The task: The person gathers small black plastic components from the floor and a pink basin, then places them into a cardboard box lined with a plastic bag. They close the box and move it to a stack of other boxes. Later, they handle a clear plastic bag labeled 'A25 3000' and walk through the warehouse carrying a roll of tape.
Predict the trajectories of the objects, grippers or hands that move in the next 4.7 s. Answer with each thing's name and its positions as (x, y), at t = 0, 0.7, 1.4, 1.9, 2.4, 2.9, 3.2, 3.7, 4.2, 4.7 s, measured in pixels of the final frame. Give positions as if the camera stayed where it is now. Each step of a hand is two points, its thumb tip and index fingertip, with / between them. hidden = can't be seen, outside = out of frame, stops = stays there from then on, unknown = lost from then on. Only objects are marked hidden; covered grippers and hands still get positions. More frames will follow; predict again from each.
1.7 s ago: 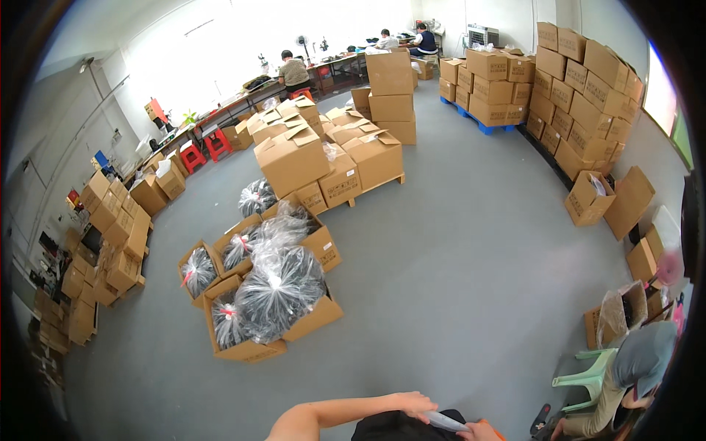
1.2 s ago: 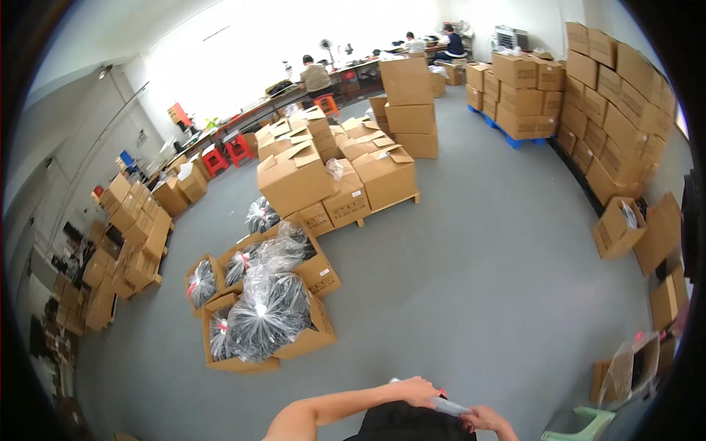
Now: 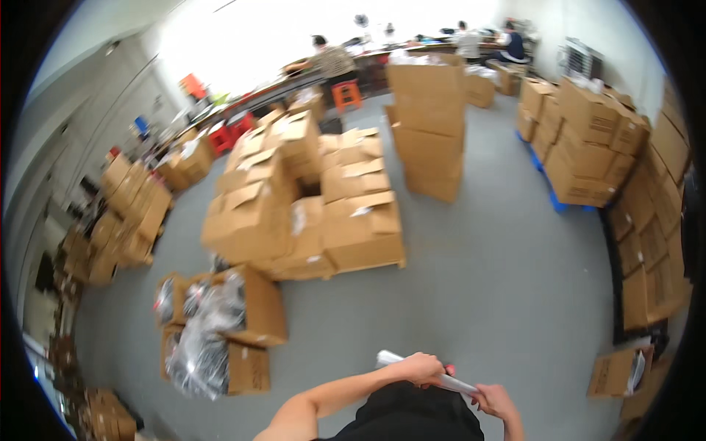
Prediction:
long white plastic-wrapped strip: (430, 375) (511, 218) (516, 153) (519, 156) (486, 188) (441, 202) (371, 247) (298, 353) (234, 395) (197, 429)
left hand: (440, 383)/(433, 383) (531, 225)/(525, 226) (517, 153)/(512, 155) (512, 155)/(508, 163) (474, 195)/(471, 201) (416, 224)/(417, 227) (359, 286)/(363, 287) (302, 392)/(309, 391) (253, 427)/(254, 424) outside
right hand: (476, 395)/(474, 397) (539, 234)/(540, 237) (540, 159)/(540, 162) (532, 156)/(533, 159) (504, 180)/(504, 183) (460, 187)/(461, 188) (386, 216)/(386, 215) (294, 312)/(297, 309) (217, 362)/(221, 363) (182, 402)/(186, 401)

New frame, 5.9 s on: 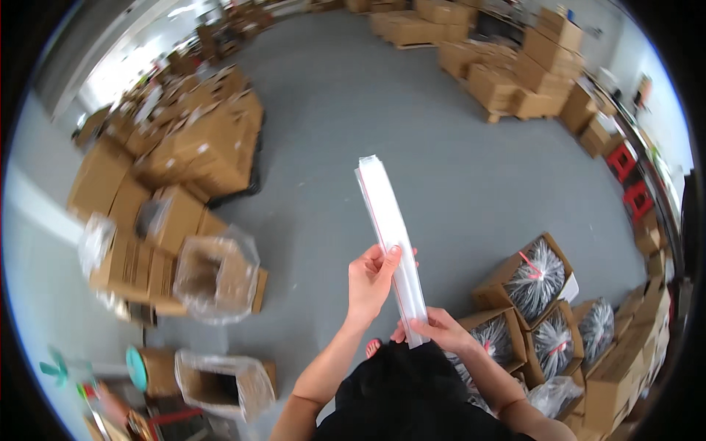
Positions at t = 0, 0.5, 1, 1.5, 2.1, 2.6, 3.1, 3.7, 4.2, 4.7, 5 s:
long white plastic-wrapped strip: (394, 245) (402, 86) (389, 34) (402, 24) (399, 14) (387, 10) (394, 32) (367, 12) (380, 15) outside outside
left hand: (395, 248)/(401, 245) (403, 72)/(405, 75) (389, 20)/(391, 23) (396, 1)/outside outside (357, 9)/(356, 7) (336, 43)/(335, 45) (331, 26)/(330, 28) (348, 11)/(347, 12) outside outside
right hand: (413, 320)/(401, 320) (406, 115)/(399, 122) (393, 47)/(389, 53) (404, 28)/(402, 31) (398, 17)/(399, 19) (387, 13)/(387, 14) (392, 32)/(392, 33) (369, 12)/(369, 13) (377, 14)/(378, 16) outside outside

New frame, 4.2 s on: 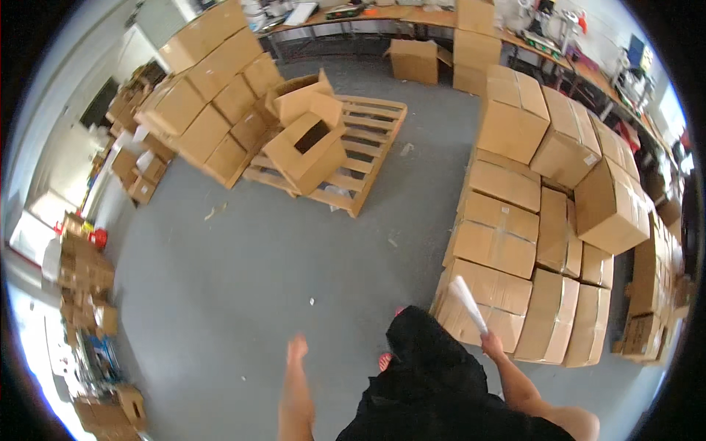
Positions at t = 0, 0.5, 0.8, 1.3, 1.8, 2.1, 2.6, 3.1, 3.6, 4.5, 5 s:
long white plastic-wrapped strip: (472, 310) (449, 126) (400, 63) (423, 24) (355, 26) (338, 20) (316, 25) (338, 10) outside (433, 13) (407, 68)
orange tape dispenser with green tape: hidden (382, 12) (382, 12) (382, 12) (382, 12) (382, 12) (381, 15) outside outside (405, 0) (363, 28)
left hand: (308, 340)/(306, 340) (381, 152)/(384, 152) (399, 58)/(410, 67) (421, 23)/(425, 29) (356, 26)/(357, 29) (339, 20)/(339, 22) (317, 24)/(317, 26) (336, 11)/(335, 11) outside (436, 14)/(432, 10) (409, 65)/(408, 68)
right hand: (484, 336)/(486, 336) (455, 148)/(454, 152) (431, 64)/(425, 58) (434, 18)/(428, 16) (395, 5)/(394, 4) (386, 7)/(385, 9) (381, 16)/(382, 19) outside outside (409, 9)/(414, 10) (364, 38)/(367, 43)

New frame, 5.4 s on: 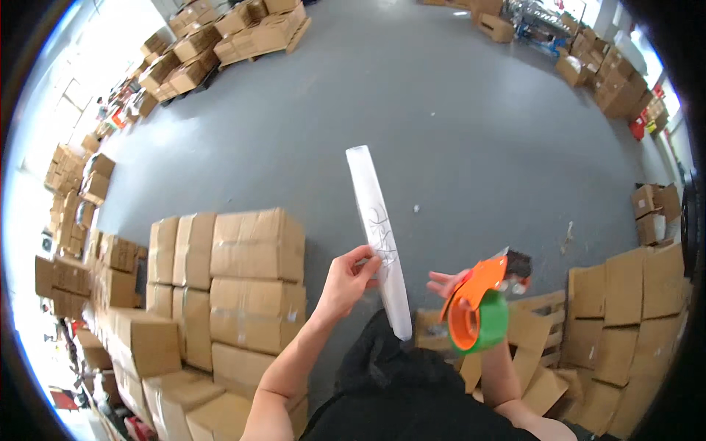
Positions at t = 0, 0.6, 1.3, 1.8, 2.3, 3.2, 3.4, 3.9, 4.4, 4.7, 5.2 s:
long white plastic-wrapped strip: (382, 240) (323, 55) (209, 70) (201, 177) (146, 147) (104, 134) (103, 131) (95, 142) (95, 130) (96, 128) (99, 119)
orange tape dispenser with green tape: (483, 301) (325, 68) (238, 42) (182, 59) (141, 83) (112, 111) (113, 109) (103, 118) (105, 113) (106, 111) (108, 105)
left hand: (381, 257)/(386, 255) (321, 58)/(323, 62) (208, 70)/(209, 71) (197, 179)/(197, 183) (147, 146)/(146, 148) (104, 133)/(105, 135) (103, 131)/(103, 132) (96, 141)/(95, 142) (95, 131)/(94, 132) (96, 128)/(95, 129) (99, 120)/(99, 121)
right hand: (468, 298)/(457, 282) (333, 83)/(331, 77) (243, 48)/(243, 49) (187, 63)/(190, 63) (148, 83)/(149, 84) (118, 107)/(118, 108) (118, 107)/(118, 108) (107, 115)/(108, 116) (108, 111)/(109, 111) (109, 110)/(111, 109) (110, 104)/(112, 104)

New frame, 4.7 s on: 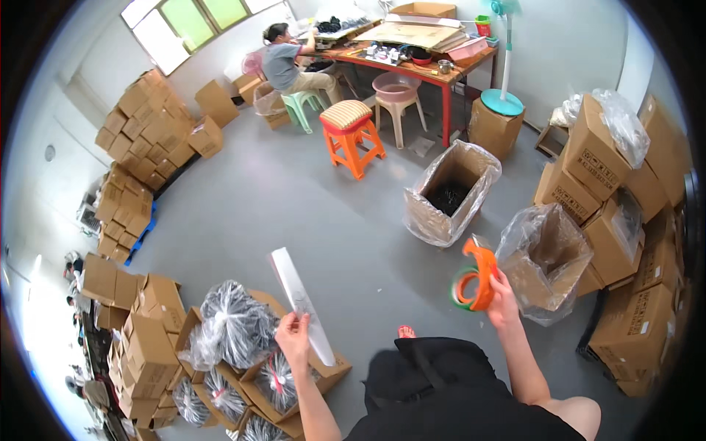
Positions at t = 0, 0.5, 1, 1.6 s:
long white plastic-wrapped strip: (302, 308) (286, 147) (357, 60) (430, 36)
orange tape dispenser with green tape: (477, 277) (401, 136) (421, 88) (433, 60)
left hand: (306, 317)/(301, 317) (287, 152)/(283, 156) (357, 61)/(356, 61) (429, 34)/(429, 35)
right hand: (494, 278)/(493, 267) (411, 132)/(418, 133) (426, 83)/(435, 87) (434, 56)/(443, 61)

